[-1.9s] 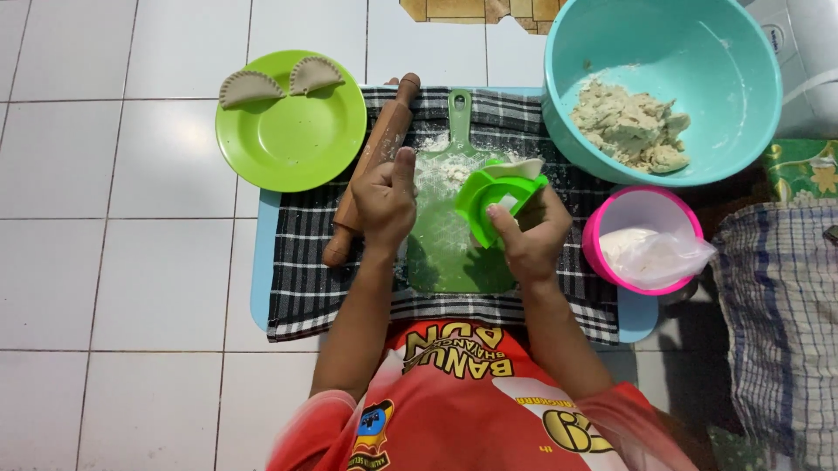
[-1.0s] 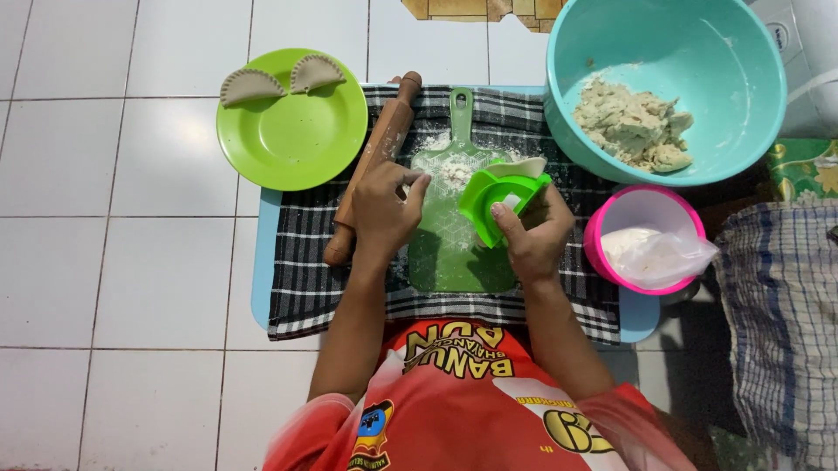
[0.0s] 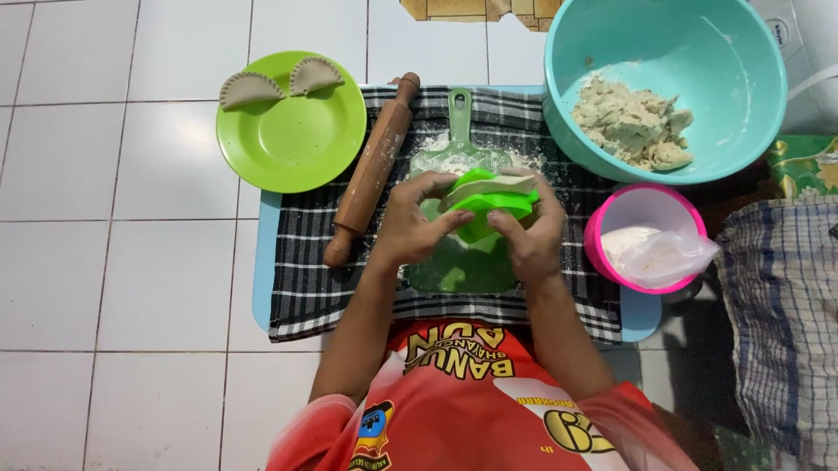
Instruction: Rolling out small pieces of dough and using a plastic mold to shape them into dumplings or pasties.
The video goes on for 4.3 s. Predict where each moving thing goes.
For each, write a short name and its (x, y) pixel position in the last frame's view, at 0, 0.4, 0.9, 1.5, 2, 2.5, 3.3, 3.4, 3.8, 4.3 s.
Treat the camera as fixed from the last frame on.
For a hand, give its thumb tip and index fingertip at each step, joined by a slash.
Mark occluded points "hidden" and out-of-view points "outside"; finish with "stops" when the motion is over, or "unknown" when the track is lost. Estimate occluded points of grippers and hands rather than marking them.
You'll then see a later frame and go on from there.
green plastic dumpling mold: (490, 203) (480, 193) (451, 171) (467, 182) (475, 196) (488, 204) (487, 189) (485, 191) (484, 197) (532, 152)
strip of excess dough: (492, 186) (476, 172) (442, 134) (459, 152) (473, 174) (495, 187) (503, 200) (503, 200) (543, 207) (727, 158)
left hand: (471, 214)/(463, 180) (474, 205)/(462, 182) (449, 185)/(449, 166) (469, 200)/(454, 171) (481, 211)/(463, 173) (487, 214)/(474, 177) (470, 214)/(475, 174) (470, 214)/(476, 175) (465, 215)/(470, 175) (525, 177)/(530, 126)
right hand: (493, 211)/(501, 181) (504, 211)/(507, 182) (493, 211)/(488, 191) (495, 198)/(502, 188) (515, 189)/(517, 180) (530, 190)/(531, 179) (490, 210)/(505, 186) (490, 207)/(501, 193) (545, 205)/(559, 194) (732, 147)/(744, 138)

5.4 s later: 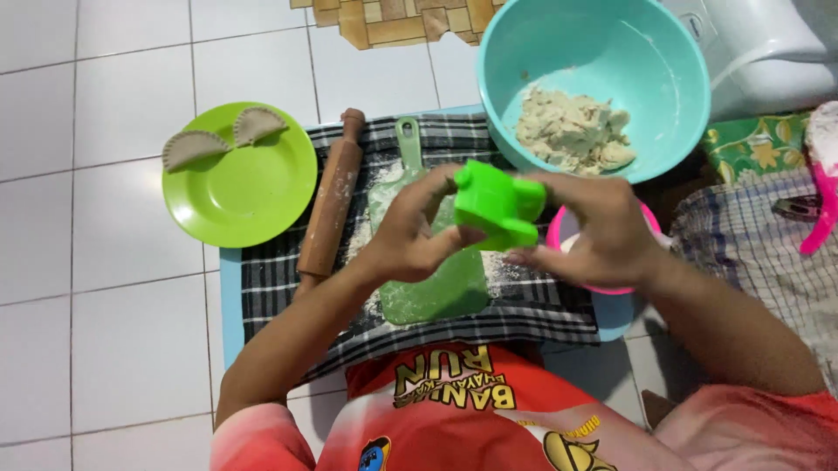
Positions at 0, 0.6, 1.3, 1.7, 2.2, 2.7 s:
green plastic dumpling mold: (496, 205) (415, 168) (418, 181) (402, 165) (420, 141) (435, 140)
crimped half-moon dumpling: hidden hidden (379, 198) (398, 196) (448, 173) (439, 160)
left hand: (478, 222)/(483, 166) (427, 214)/(392, 159) (356, 203)/(378, 204) (379, 191)/(399, 195) (390, 134)/(393, 160) (412, 125)/(401, 111)
right hand: (514, 256)/(514, 170) (433, 201)/(419, 169) (468, 157)/(457, 143) (420, 205)/(416, 178) (466, 163)/(460, 151) (461, 142)/(459, 139)

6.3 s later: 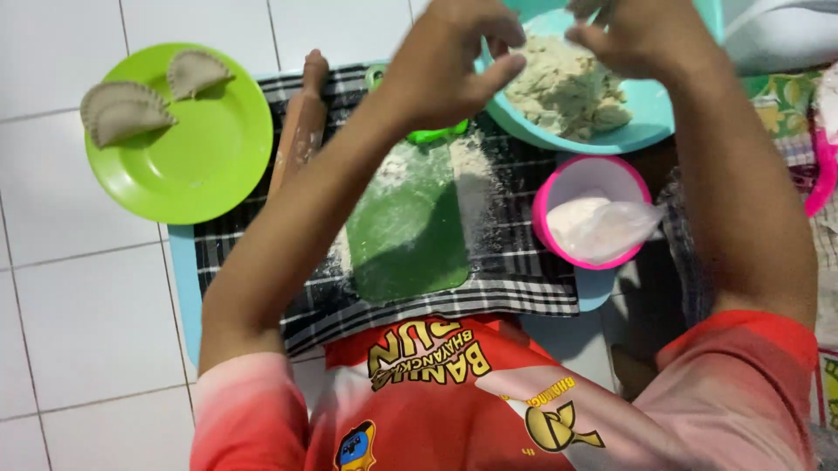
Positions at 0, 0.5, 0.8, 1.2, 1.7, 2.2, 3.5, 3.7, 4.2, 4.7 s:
left hand: (523, 56)/(514, 57) (576, 97)/(572, 99) (566, 92)/(562, 89) outside/(595, 45) (557, 16)/(570, 40) (562, 28)/(573, 22) (572, 32)/(566, 71) (573, 32)/(563, 72) (584, 35)/(570, 75) (584, 38)/(572, 75)
right hand: (569, 34)/(575, 15) (592, 92)/(600, 97) (589, 81)/(587, 70) (559, 63)/(571, 65) (599, 88)/(600, 68) (597, 79)/(599, 77) (587, 145)/(599, 126) (600, 130)/(600, 127) (607, 126)/(609, 106) (608, 118)/(615, 114)

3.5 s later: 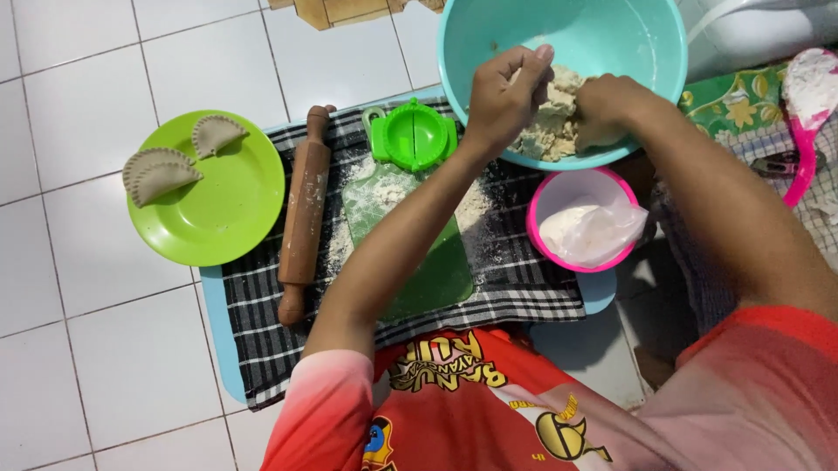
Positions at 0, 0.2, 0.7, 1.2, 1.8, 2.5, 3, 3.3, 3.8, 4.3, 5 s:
left hand: (545, 51)/(546, 87) (547, 50)/(543, 88) (557, 54)/(549, 91) (558, 56)/(551, 91) (557, 58)/(547, 97) (558, 59)/(547, 96) (558, 60)/(545, 102) stops
right hand: (582, 149)/(593, 128) (593, 134)/(594, 129) (602, 127)/(602, 106) (602, 119)/(609, 113) (562, 151)/(583, 145) (548, 160)/(545, 151) (557, 141)/(554, 148) (560, 144)/(552, 142) (552, 149)/(562, 150) (549, 154)/(564, 154) (563, 140)/(569, 149)

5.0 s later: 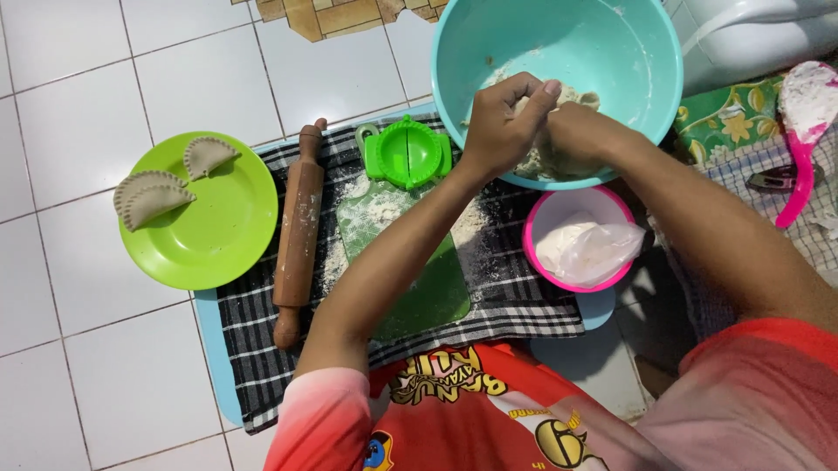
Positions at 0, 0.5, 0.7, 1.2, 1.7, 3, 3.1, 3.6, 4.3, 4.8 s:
left hand: (553, 85)/(544, 119) (555, 85)/(544, 121) (555, 86)/(547, 119) (557, 86)/(547, 121) (555, 83)/(546, 116) (546, 87)/(558, 83) (542, 72)/(526, 96) (542, 52)/(546, 79) (527, 47)/(538, 80) (523, 50)/(542, 60)
right hand: (559, 151)/(565, 161) (571, 161)/(572, 163) (572, 164)/(567, 171) (556, 158)/(553, 161) (560, 157)/(550, 155) (569, 109)/(586, 102) (567, 130)/(573, 125) (523, 158)/(531, 157) (536, 151)/(540, 160) (538, 152)/(532, 147)

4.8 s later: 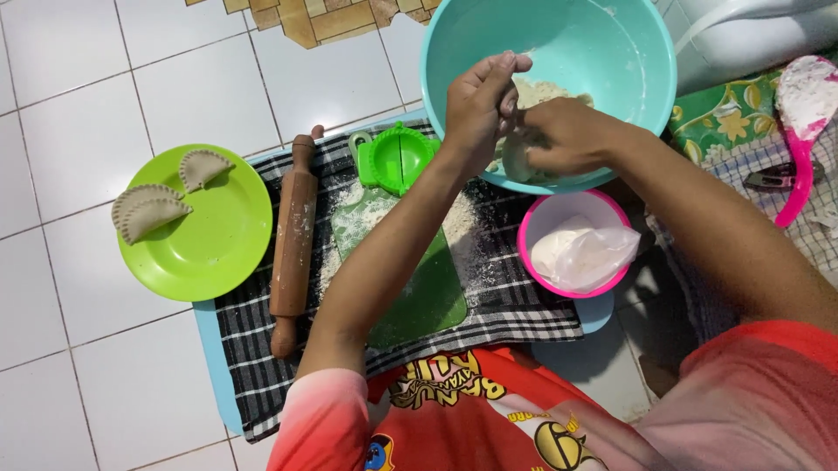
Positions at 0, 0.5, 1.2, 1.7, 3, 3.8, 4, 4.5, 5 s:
small lump of dough: (519, 160) (526, 144) (512, 157) (513, 161) stops
left hand: (509, 55)/(529, 64) (508, 54)/(524, 67) (506, 51)/(499, 94) (503, 47)/(522, 91) (502, 97)/(526, 74) (489, 41)/(483, 91) (482, 48)/(486, 103) (473, 48)/(488, 101) (507, 57)/(523, 50)
right hand: (529, 156)/(523, 151) (506, 162)/(506, 145) (511, 165)/(525, 152) (527, 150)/(526, 154) (540, 147)/(518, 158) (504, 100)/(515, 69) (548, 73)/(554, 73) (575, 95)/(562, 81) (576, 112)/(572, 124)

